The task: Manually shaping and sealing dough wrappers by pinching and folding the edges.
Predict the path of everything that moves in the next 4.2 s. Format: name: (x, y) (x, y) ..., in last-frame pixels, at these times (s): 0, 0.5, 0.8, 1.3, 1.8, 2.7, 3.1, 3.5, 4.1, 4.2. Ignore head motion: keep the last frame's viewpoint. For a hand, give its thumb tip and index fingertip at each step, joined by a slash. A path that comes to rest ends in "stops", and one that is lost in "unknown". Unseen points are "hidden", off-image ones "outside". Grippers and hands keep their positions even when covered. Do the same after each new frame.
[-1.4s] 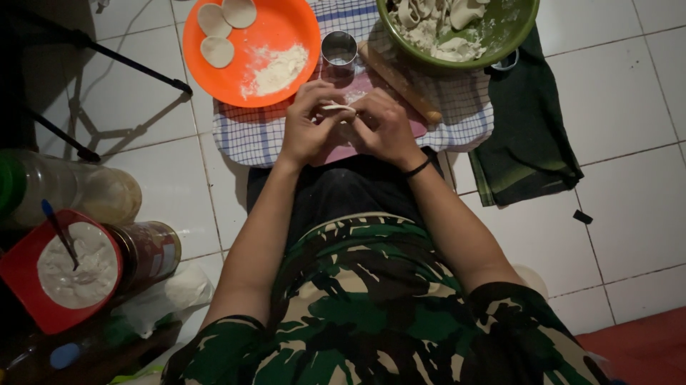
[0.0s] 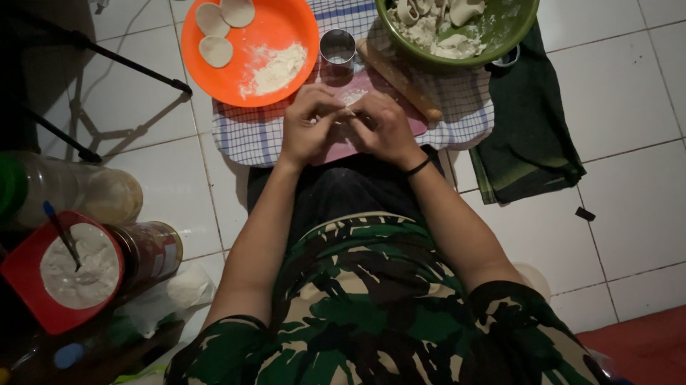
left hand: (347, 111)/(343, 104) (335, 101)/(328, 90) (341, 111)/(340, 104) (345, 112)/(347, 101) (347, 108)/(339, 102) (347, 109)/(342, 105) (343, 110)/(341, 107) (343, 109)/(340, 99) stops

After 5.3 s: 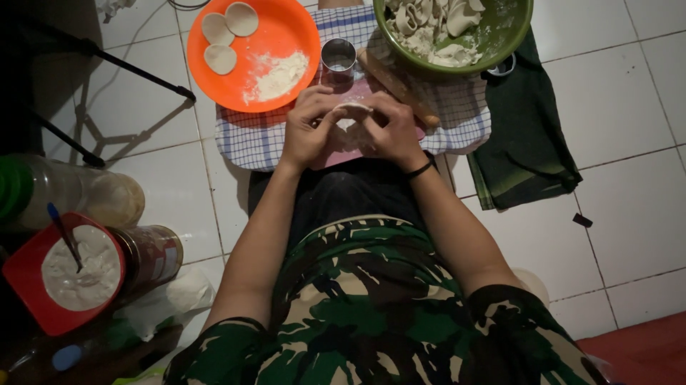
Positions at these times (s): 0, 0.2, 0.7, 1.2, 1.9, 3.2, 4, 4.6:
left hand: (349, 112)/(347, 109) (346, 113)/(346, 113) (347, 115)/(347, 104) (353, 120)/(349, 114) (351, 115)/(345, 96) (347, 112)/(344, 111) (349, 110)/(346, 96) (336, 103)/(335, 96)
right hand: (364, 117)/(355, 111) (364, 117)/(355, 116) (361, 116)/(352, 113) (365, 121)/(354, 120) (362, 116)/(353, 108) (358, 117)/(347, 107) (345, 118)/(344, 91) (352, 111)/(357, 81)

